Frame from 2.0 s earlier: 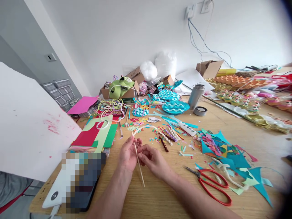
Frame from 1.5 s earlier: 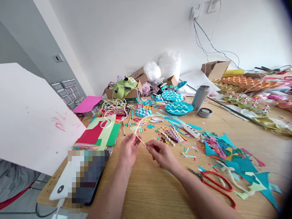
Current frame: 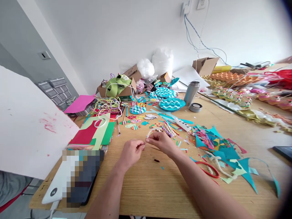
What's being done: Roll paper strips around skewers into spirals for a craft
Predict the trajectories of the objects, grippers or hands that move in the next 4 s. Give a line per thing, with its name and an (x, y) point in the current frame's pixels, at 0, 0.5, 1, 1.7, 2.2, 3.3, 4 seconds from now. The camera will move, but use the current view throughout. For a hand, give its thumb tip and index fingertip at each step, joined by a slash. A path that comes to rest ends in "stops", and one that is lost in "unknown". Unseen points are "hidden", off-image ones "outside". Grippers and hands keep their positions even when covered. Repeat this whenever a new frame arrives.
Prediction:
thin wooden skewer: (151, 141) (150, 140) (147, 136) (154, 134) (152, 135) (151, 132) (151, 126)
pale cream paper strip: (152, 130) (154, 138) (147, 148) (145, 148) (147, 145) (151, 147) (151, 148)
left hand: (145, 146)/(147, 151) (144, 143)/(143, 149) (138, 137)/(137, 141) (139, 139)/(141, 140) (140, 138)/(140, 143) (143, 140)/(145, 137) (141, 140)/(142, 141)
right hand: (145, 140)/(148, 145) (144, 139)/(146, 145) (145, 142)/(138, 138) (142, 141)/(142, 145) (142, 140)/(141, 144) (144, 138)/(145, 142) (143, 139)/(145, 143)

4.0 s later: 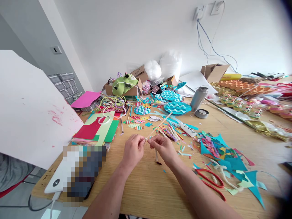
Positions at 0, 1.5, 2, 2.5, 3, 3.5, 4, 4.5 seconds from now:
thin wooden skewer: (157, 128) (158, 134) (157, 127) (159, 129) (160, 131) (160, 131) (159, 133) (159, 134)
pale cream paper strip: (155, 150) (150, 141) (155, 146) (148, 139) (147, 143) (148, 142) stops

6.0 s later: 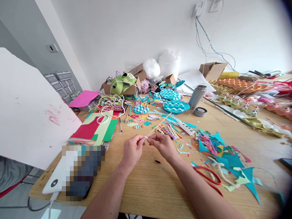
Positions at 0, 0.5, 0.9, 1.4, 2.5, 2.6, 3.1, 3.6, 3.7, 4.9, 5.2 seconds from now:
pale cream paper strip: (146, 137) (147, 141) (147, 141) (148, 139) (155, 136) (156, 136) (155, 136) stops
left hand: (144, 139)/(147, 140) (146, 142)/(147, 145) (146, 143)/(147, 146) (147, 140)/(147, 140) (147, 138)/(148, 142) (147, 140)/(148, 143) (147, 142)/(150, 145) (151, 141)/(149, 142) (150, 140)/(149, 142) (149, 145)/(151, 148) (152, 143)/(152, 144)

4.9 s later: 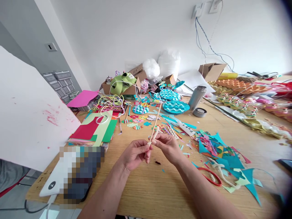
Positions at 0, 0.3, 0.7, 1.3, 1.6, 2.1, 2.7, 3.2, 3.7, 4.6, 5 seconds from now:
left hand: (150, 146)/(151, 150) (152, 145)/(152, 145) (148, 141)/(149, 141) (150, 142)/(150, 145) (149, 142)/(151, 145) (149, 143)/(151, 146) (149, 142)/(149, 142) (150, 140)/(150, 142) (149, 144)/(152, 145) (146, 141)/(147, 139) (149, 141)/(151, 143)
right hand: (152, 143)/(152, 144) (151, 140)/(152, 143) (151, 137)/(151, 142) (152, 138)/(153, 142) (152, 140)/(153, 142) (152, 140)/(151, 142) (150, 138)/(152, 141) (152, 137)/(153, 142) (152, 139)/(153, 142) (151, 137)/(152, 142) (151, 137)/(152, 143)

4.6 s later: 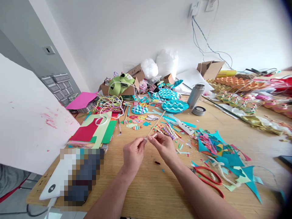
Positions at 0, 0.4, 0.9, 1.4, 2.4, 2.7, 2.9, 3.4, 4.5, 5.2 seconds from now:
thin wooden skewer: (152, 130) (149, 130) (150, 132) (150, 133) (150, 133) (150, 134) (150, 133) (150, 133) (151, 136) (150, 136)
pale cream paper strip: (152, 136) (151, 136) (151, 139) (152, 138) (148, 140) (148, 143) (148, 142) (147, 140) (148, 143) (146, 146)
left hand: (145, 142)/(146, 140) (148, 141)/(149, 144) (148, 145)/(149, 147) (150, 143)/(149, 142) (148, 142)/(149, 145) (148, 147)/(149, 148) (148, 147)/(150, 149) (148, 143)/(148, 143) (149, 145)/(150, 147) (151, 145)/(151, 145)

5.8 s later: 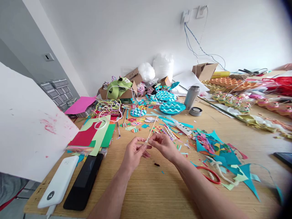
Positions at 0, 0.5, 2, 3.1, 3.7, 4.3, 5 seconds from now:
left hand: (148, 144)/(146, 143) (147, 144)/(146, 144) (145, 145)/(142, 149) (145, 142)/(145, 142) (147, 142)/(145, 144) (145, 144)/(141, 146) (146, 143)/(142, 145)

